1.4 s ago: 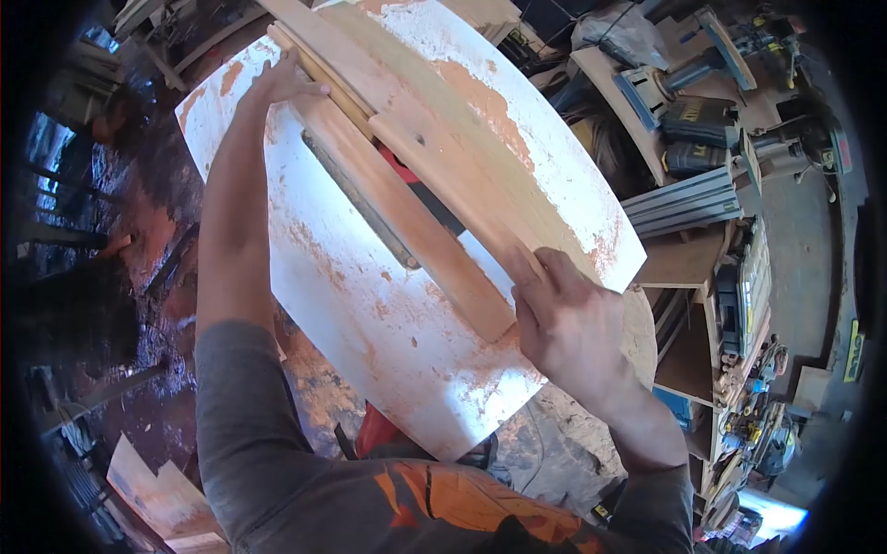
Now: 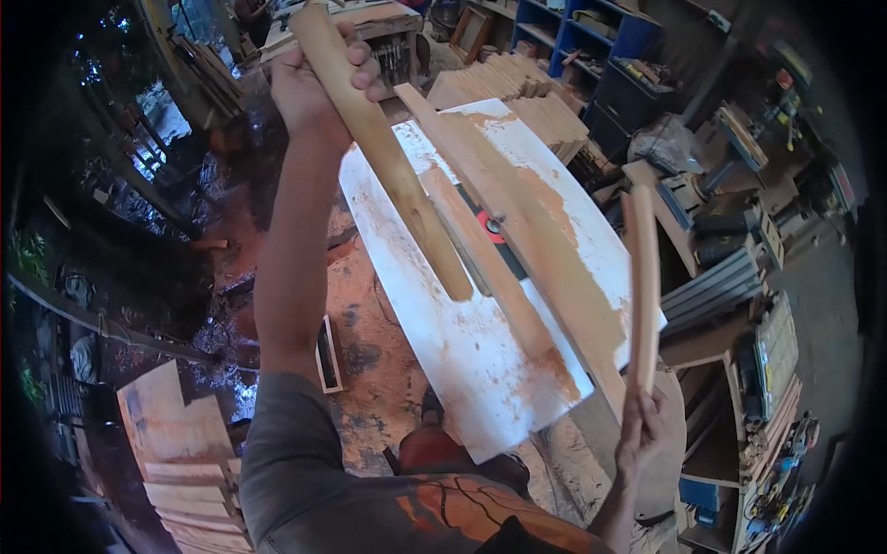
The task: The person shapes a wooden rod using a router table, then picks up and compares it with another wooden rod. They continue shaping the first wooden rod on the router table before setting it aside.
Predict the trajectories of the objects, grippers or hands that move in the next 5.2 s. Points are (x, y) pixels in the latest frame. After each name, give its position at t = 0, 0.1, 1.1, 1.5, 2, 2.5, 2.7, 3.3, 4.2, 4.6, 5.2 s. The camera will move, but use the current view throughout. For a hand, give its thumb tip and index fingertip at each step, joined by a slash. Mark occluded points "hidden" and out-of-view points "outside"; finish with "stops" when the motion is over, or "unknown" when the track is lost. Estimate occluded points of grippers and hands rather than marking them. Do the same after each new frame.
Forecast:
pinkish rounded wooden rod: (644, 291) (639, 327) (692, 496) (644, 539) (660, 548) (653, 535) (641, 513) (624, 508) (592, 498) (606, 514) (653, 497)
yellowish-brown wooden rod: (387, 159) (489, 239) (721, 494) (744, 484) (781, 421) stops
pale squarish wooden rod: hidden hidden hidden hidden hidden hidden hidden hidden hidden (439, 541) (632, 474)
left hand: (297, 49)/(349, 24) (431, 75)/(513, 83) (709, 523)/(714, 506) (741, 501)/(749, 486) (776, 439)/(782, 422) (669, 509)/(673, 492) (618, 511)/(621, 493) outside (320, 488)/(297, 468) (440, 548)/(449, 510) (644, 476)/(642, 441)
right hand: (635, 404)/(641, 388) (625, 447)/(638, 422) (665, 549)/(671, 535) outside outside outside/(648, 548) (629, 544)/(629, 541) (593, 511)/(592, 509) (584, 530)/(587, 523) (588, 543)/(589, 538) (629, 526)/(631, 522)

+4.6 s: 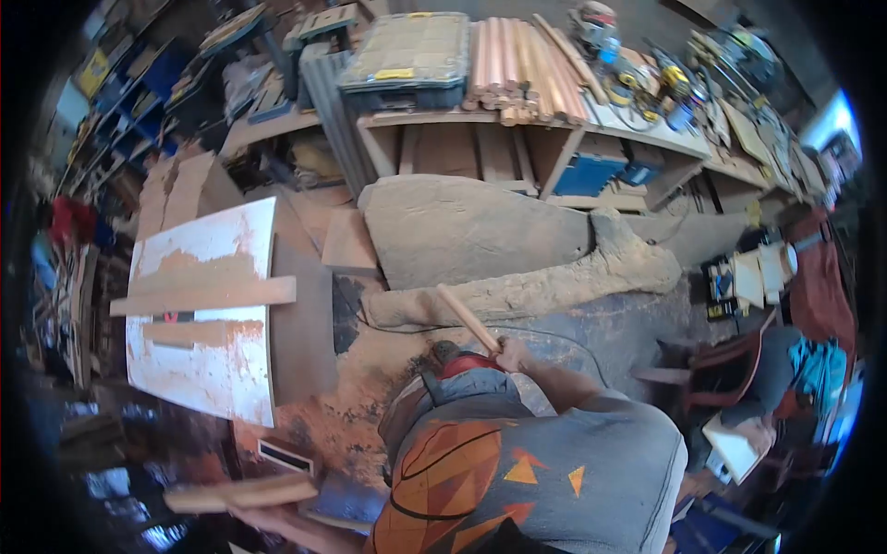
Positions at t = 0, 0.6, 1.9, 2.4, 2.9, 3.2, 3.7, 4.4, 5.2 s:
pinkish rounded wooden rod: (471, 321) (491, 257) (386, 239) (325, 281) (318, 299) (312, 300) (289, 303) (272, 299) (253, 304)
pale squarish wooden rod: (243, 494) (274, 333) (231, 316) (222, 314) (228, 317) (224, 317) (216, 317) (207, 316) (199, 316)
left hand: (225, 497)/(227, 472) (270, 327)/(245, 313) (235, 306)/(221, 317) (246, 318)/(213, 319) (248, 318)/(211, 320) unknown
right hand: (493, 357)/(497, 350) (506, 302)/(511, 294) (431, 293)/(429, 270) (372, 315)/(373, 292) (381, 302)/(356, 288) (379, 299)/(353, 284) (351, 298)/(310, 296) (326, 298)/(291, 292) (298, 293)/(259, 291)

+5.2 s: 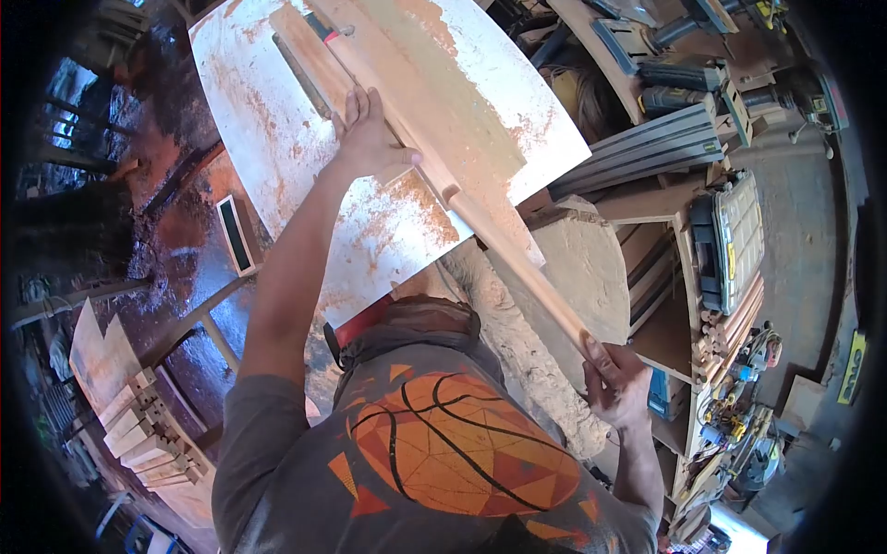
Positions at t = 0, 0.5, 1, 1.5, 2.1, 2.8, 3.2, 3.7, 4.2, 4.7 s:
pinkish rounded wooden rod: (525, 274) (516, 257) (509, 237) (493, 211) (469, 179) (446, 144) (420, 115) (396, 84) (379, 61) (356, 39)
pale squarish wooden rod: (392, 114) (384, 104) (376, 94) (364, 77) (350, 59) (340, 45) (330, 32) (318, 20) (309, 11) (301, 4)
left hand: (417, 162)/(367, 92) (412, 152)/(361, 83) (401, 138)/(352, 71) (387, 121)/(340, 56) (369, 96)/(328, 39) (353, 78)/(317, 26) (341, 65)/(309, 16) (330, 50)/(301, 6) unknown
right hand: (591, 367)/(588, 336) (587, 357)/(580, 322) (577, 342)/(573, 301) (565, 319)/(558, 278) (541, 277)/(529, 230) (523, 239)/(507, 193) (494, 205)/(479, 159) (465, 166)/(450, 122) (440, 135)/(422, 94) (406, 93)/(394, 61)

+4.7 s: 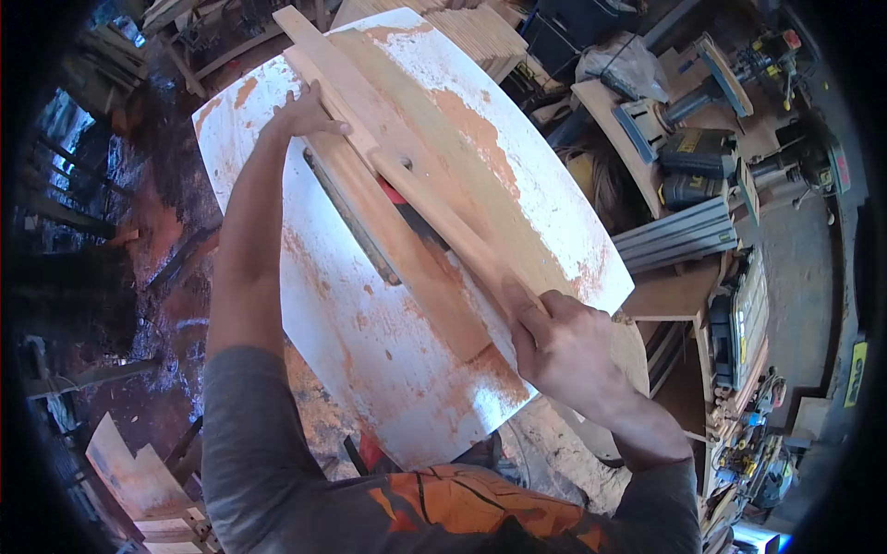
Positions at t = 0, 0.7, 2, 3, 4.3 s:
pinkish rounded wooden rod: (457, 233) (542, 198) (620, 383) (604, 421) (615, 462)
pale squarish wooden rod: (331, 104) (307, 78) (537, 420) (530, 370) (518, 351)
left hand: (345, 136)/(311, 79) (303, 49)/(276, 48) (549, 463)/(578, 451) (543, 407)/(508, 364) (537, 387)/(486, 326)
right hand: (526, 322)/(514, 283) (593, 337)/(598, 292) (613, 459)/(628, 441) (606, 484)/(617, 468) (645, 512)/(652, 498)

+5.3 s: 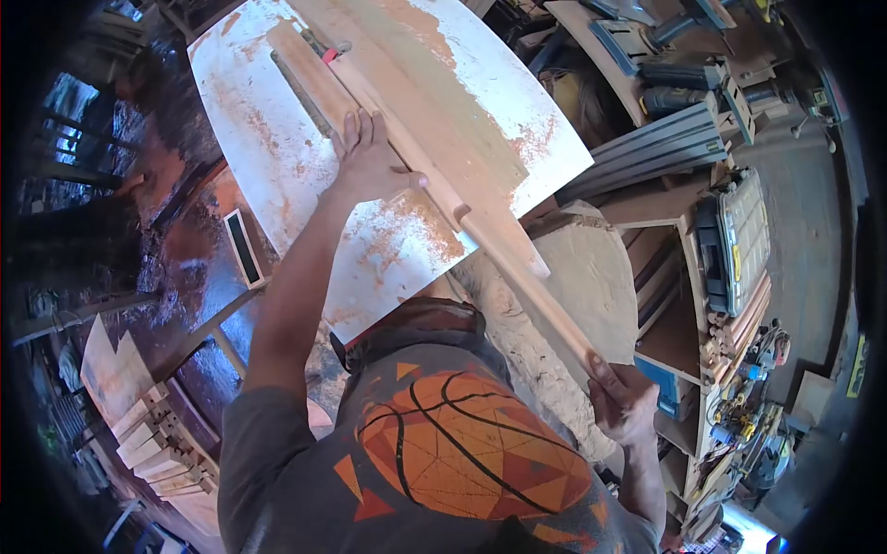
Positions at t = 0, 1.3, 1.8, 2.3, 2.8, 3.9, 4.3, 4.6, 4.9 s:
pinkish rounded wooden rod: (532, 289) (527, 287) (515, 265) (502, 246) (488, 225) (452, 165) (435, 142) (424, 129) (413, 120)
pale squarish wooden rod: (398, 136) hidden (385, 118) (374, 104) (363, 91) (339, 63) (331, 56) (326, 50) (321, 46)
right hand: (598, 385)/(596, 354) (590, 375)/(587, 345) (582, 363)/(578, 328) (571, 348)/(565, 308) (560, 330)/(551, 288) (523, 254)/(512, 215) (510, 225)/(497, 185) (497, 209)/(483, 169) (480, 199)/(466, 155)

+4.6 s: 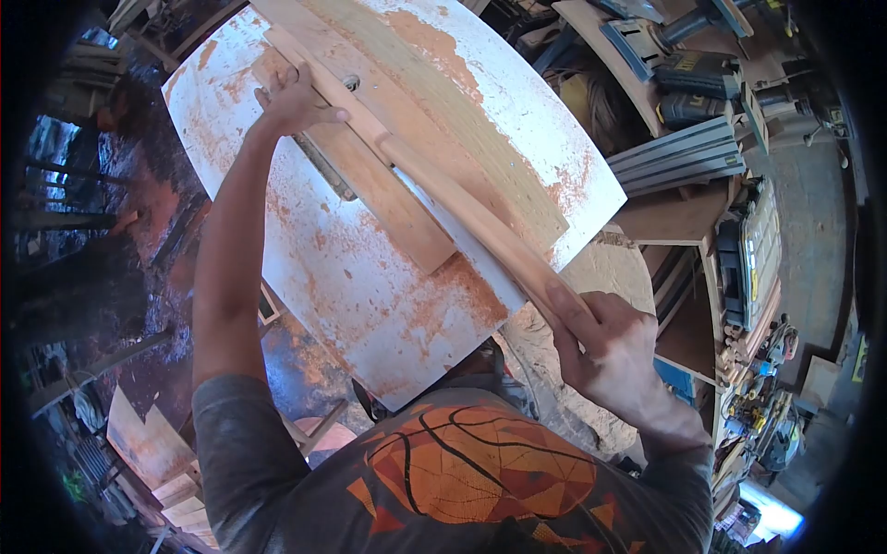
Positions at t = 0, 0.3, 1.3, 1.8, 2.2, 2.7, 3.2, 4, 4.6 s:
pinkish rounded wooden rod: (484, 226) (469, 214) (426, 166) (389, 127) (314, 54) (594, 99) (534, 169) (559, 331) (576, 352)
pale squarish wooden rod: (326, 86) (320, 80) (296, 56) (287, 46) (260, 20) (269, 25) (198, 37) (219, 466) (293, 512)
right hand: (568, 322)/(556, 284) (551, 311)/(540, 270) (506, 262)/(490, 215) (473, 214)/(456, 170) (374, 108)/(367, 80) (627, 224)/(649, 200) (585, 311)/(606, 270) (613, 375)/(617, 349) (613, 420)/(623, 400)

